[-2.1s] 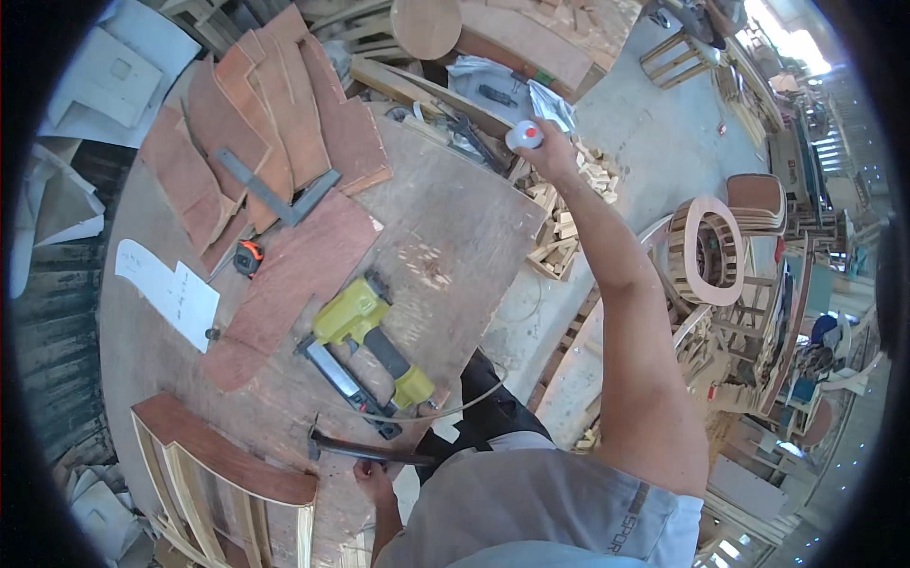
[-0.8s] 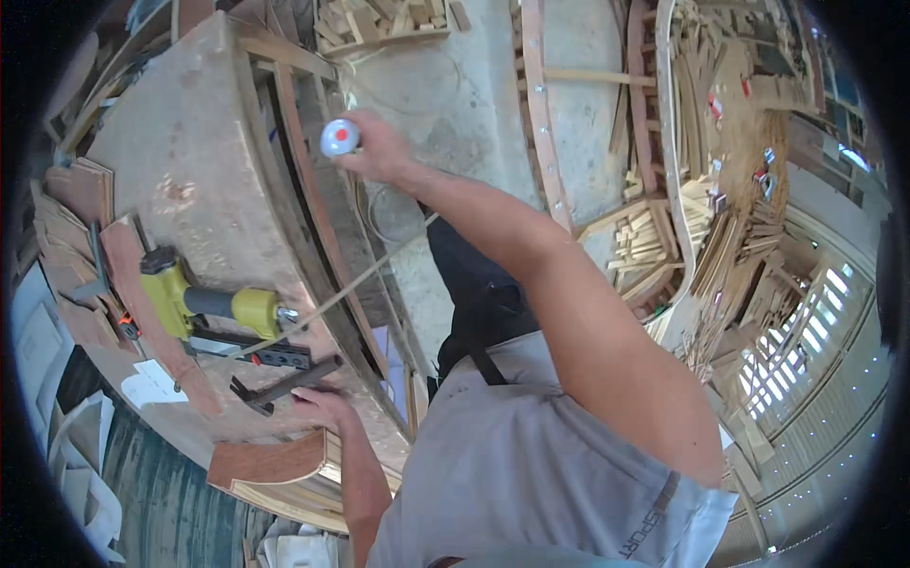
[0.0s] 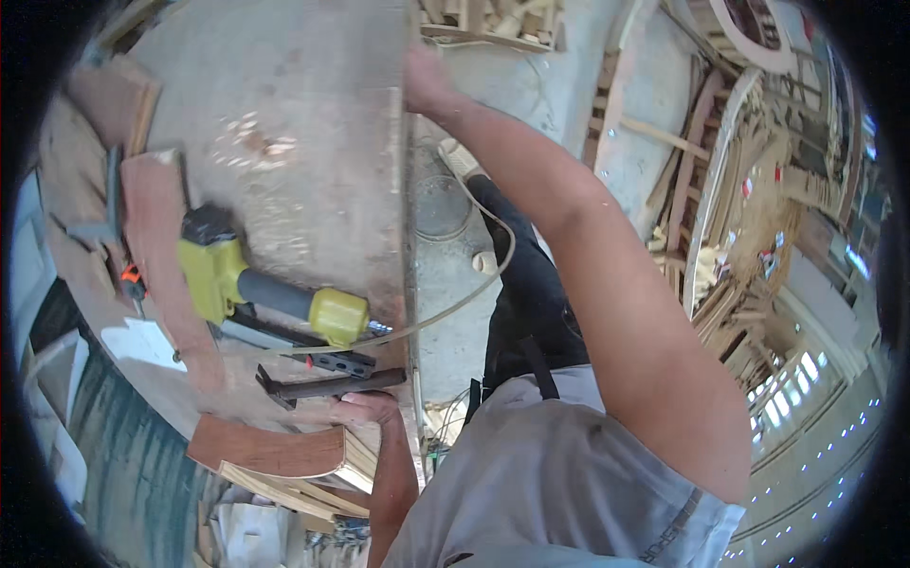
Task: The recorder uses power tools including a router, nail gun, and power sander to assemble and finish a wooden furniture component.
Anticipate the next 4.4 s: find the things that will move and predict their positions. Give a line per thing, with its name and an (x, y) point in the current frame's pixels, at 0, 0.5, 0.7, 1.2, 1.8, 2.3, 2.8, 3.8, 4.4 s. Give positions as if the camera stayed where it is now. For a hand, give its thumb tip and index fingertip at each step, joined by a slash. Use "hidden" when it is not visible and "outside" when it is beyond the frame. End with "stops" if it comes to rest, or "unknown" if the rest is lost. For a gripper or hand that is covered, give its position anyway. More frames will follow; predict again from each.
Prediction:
curved slatted wooden frame: (284, 473) (284, 473) (284, 473) (284, 473) (342, 459) (377, 469) (364, 495) (378, 524) (386, 513)
teal angle grinder sander: hidden hidden hidden (363, 506) (363, 506) (354, 500) (428, 525) (484, 509) (483, 513)
left hand: (344, 398)/(329, 395) (361, 366)/(338, 370) (354, 393)/(340, 388) (427, 479)/(426, 474) (402, 502)/(402, 502) (366, 491)/(365, 489) (440, 519)/(435, 514) (460, 513)/(455, 506) (375, 506)/(355, 500)
right hand: (395, 77)/(392, 61) (457, 80)/(458, 56) (469, 234)/(471, 200) (379, 489)/(360, 489) (436, 469)/(412, 463) (456, 476)/(461, 455) (406, 491)/(407, 476) (479, 515)/(477, 493) (483, 508)/(486, 504)

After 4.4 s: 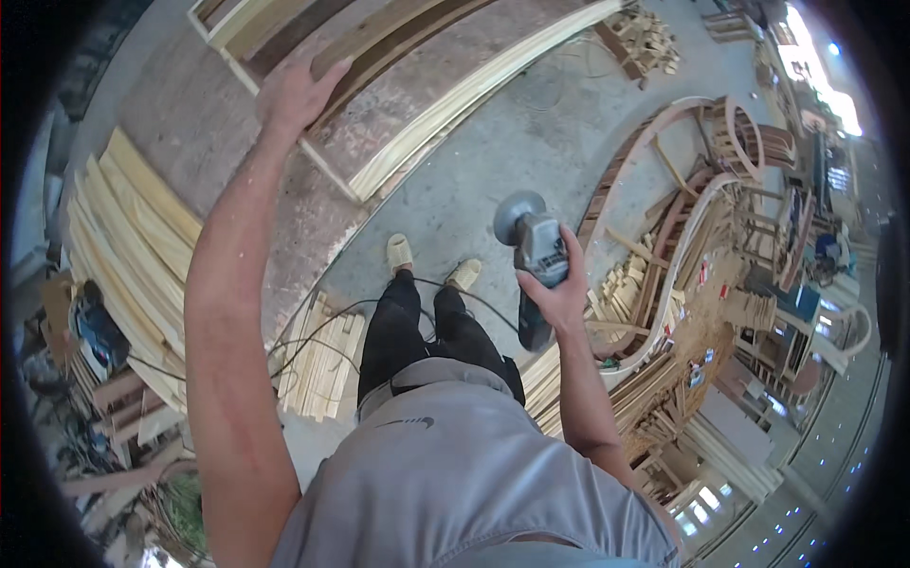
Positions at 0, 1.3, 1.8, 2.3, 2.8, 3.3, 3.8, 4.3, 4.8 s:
curved slatted wooden frame: (391, 50) (369, 99) (403, 6) outside (378, 9) stops
teal angle grinder sander: (537, 263) (469, 176) (421, 205) (501, 285) (522, 303) (427, 354) (328, 439) (354, 478) (340, 511)
left hand: (345, 64)/(319, 43) (351, 51)/(320, 44) (343, 57)/(314, 44) (355, 59)/(334, 52) (364, 388)/(357, 380) (375, 466)/(382, 459) (255, 544)/(256, 540) (215, 518)/(217, 517) (221, 518)/(221, 515)
right hand: (521, 273)/(560, 227) (460, 192)/(491, 144) (411, 244)/(437, 187) (527, 250)/(507, 242) (542, 265)/(503, 266) (415, 342)/(378, 335) (294, 463)/(286, 436) (319, 517)/(317, 490) (307, 526)/(305, 511)

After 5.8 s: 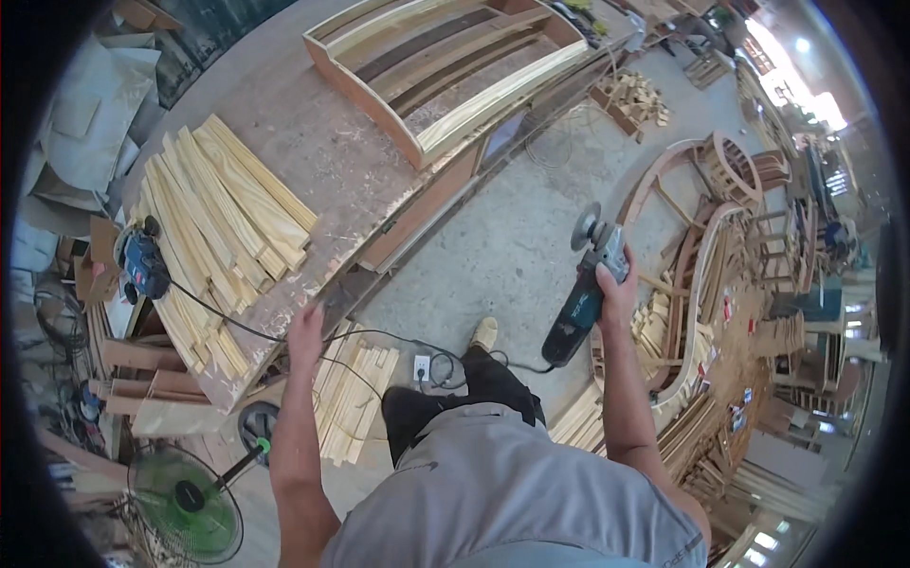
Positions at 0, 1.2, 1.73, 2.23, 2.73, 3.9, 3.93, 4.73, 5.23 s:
curved slatted wooden frame: (444, 64) (432, 73) (435, 73) (450, 60) (456, 55) (499, 35) (499, 36) (485, 39) (468, 47)
teal angle grinder sander: (586, 291) (482, 131) (538, 107) (508, 105) (564, 83) (586, 74) (589, 75) (600, 64) (541, 73)
left hand: (319, 311)/(315, 308) (401, 69)/(390, 74) (390, 75)/(379, 79) (428, 55)/(412, 68) (421, 56)/(408, 65) (485, 22)/(473, 34) stops
right hand: (593, 268)/(617, 240) (485, 157)/(492, 119) (534, 122)/(545, 95) (516, 128)/(514, 96) (560, 90)/(571, 71) (588, 84)/(593, 69) (588, 84)/(594, 70) (590, 59)/(600, 49) (547, 91)/(544, 63)

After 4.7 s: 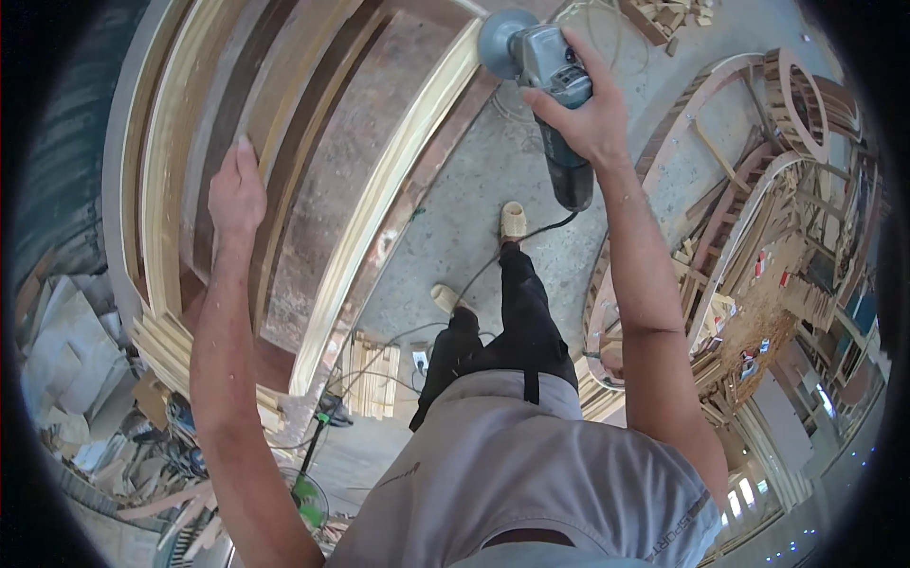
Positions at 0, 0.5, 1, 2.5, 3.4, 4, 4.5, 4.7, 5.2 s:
curved slatted wooden frame: (270, 163) (260, 185) (258, 217) (259, 313) (257, 313) (259, 306) (253, 288) (244, 270) (234, 237)
teal angle grinder sander: (555, 99) (374, 280) (503, 176) (329, 377) (325, 395) (332, 387) (394, 351) (441, 378) (523, 399)
left hand: (243, 141)/(247, 152) (244, 133)/(249, 129) (245, 126)/(250, 124) (209, 295)/(217, 273) (208, 290)/(217, 266) (209, 278)/(221, 266) (215, 271)/(220, 264) (215, 281)/(223, 264) (340, 317)/(306, 292)
right hand: (525, 96)/(560, 35) (398, 308)/(369, 259) (475, 176)/(509, 104) (344, 390)/(327, 367) (336, 409)/(324, 388) (339, 398)/(331, 379) (385, 350)/(423, 312) (444, 368)/(473, 333) (568, 382)/(543, 370)

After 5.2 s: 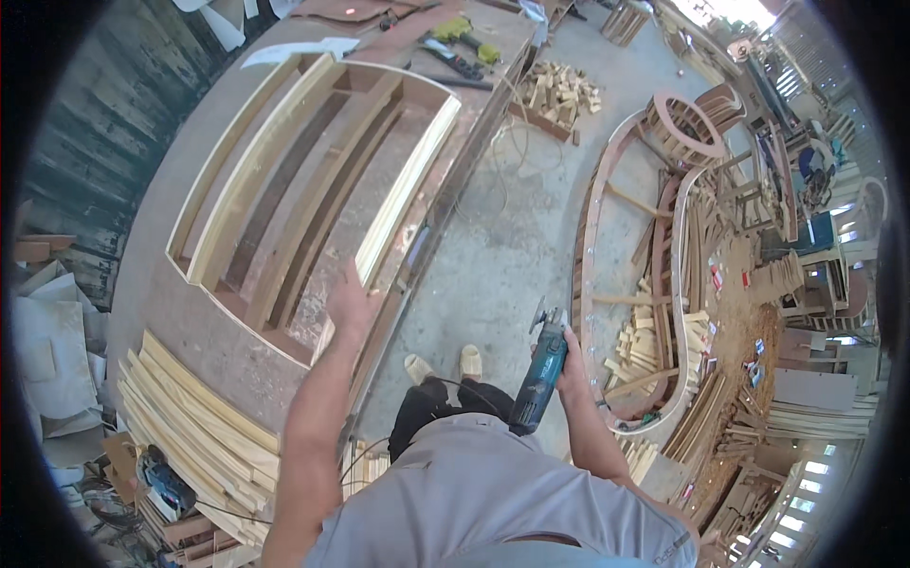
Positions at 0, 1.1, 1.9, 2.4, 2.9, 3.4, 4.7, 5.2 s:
curved slatted wooden frame: (313, 199) (143, 305) (230, 227) (288, 255) (304, 253) (229, 176) (153, 228) (183, 230)
teal angle grinder sander: (542, 369) (492, 309) (574, 317) (559, 360) (555, 362) (540, 313) (376, 360) (234, 360)
left hand: (374, 288)/(351, 259) (89, 420)/(110, 422) (104, 131)/(119, 128) (332, 260)/(335, 241) (333, 311)/(317, 294) (159, 174)/(153, 195) (106, 297)/(136, 292) (129, 331)/(155, 296)
right hand: (571, 327)/(548, 333) (527, 261)/(497, 268) (616, 291)/(594, 287) (606, 340)/(584, 329) (599, 331)/(574, 323) (573, 270)/(542, 274) (355, 372)/(396, 270) (259, 393)/(210, 305)

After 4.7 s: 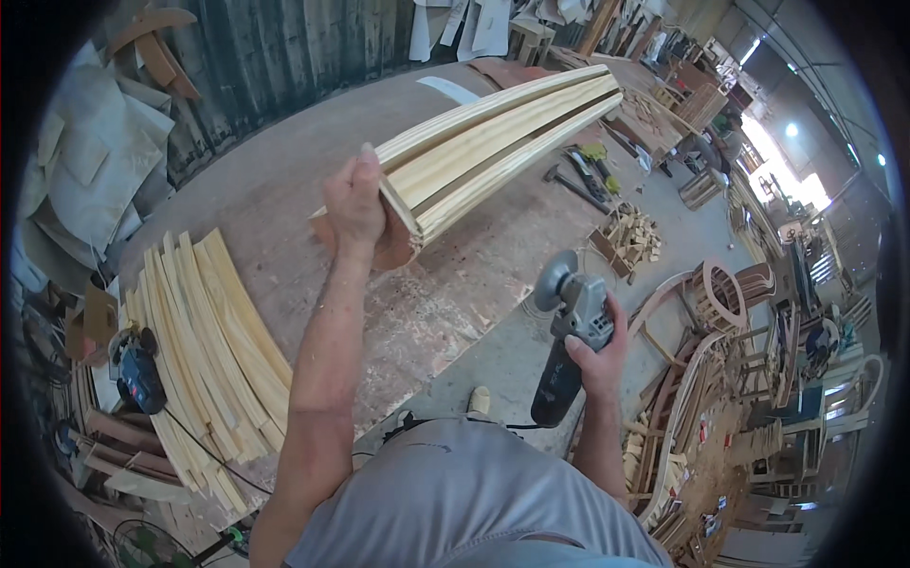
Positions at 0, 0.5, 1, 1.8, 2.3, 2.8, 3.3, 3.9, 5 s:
curved slatted wooden frame: (476, 156) (487, 177) (489, 174) (473, 158) (451, 151) (456, 178) (480, 198) (492, 177) (500, 193)
teal angle grinder sander: (573, 338) (500, 285) (457, 287) (598, 269) (583, 338) (548, 307) (472, 334) (556, 228) (631, 244)
left hand: (368, 153)/(379, 179) (366, 198)/(377, 198) (354, 186)/(370, 200) (276, 189)/(307, 190) (356, 89)/(316, 97) (425, 116)/(381, 140) (460, 149)/(404, 169) (446, 153)/(399, 181) (458, 201)/(417, 201)
right hand: (572, 335)/(604, 290) (493, 321)/(517, 238) (467, 330)/(479, 255) (618, 240)/(612, 223) (606, 304)/(576, 305) (542, 337)/(558, 269) (483, 382)/(483, 303) (558, 267)/(569, 196) (638, 249)/(639, 212)

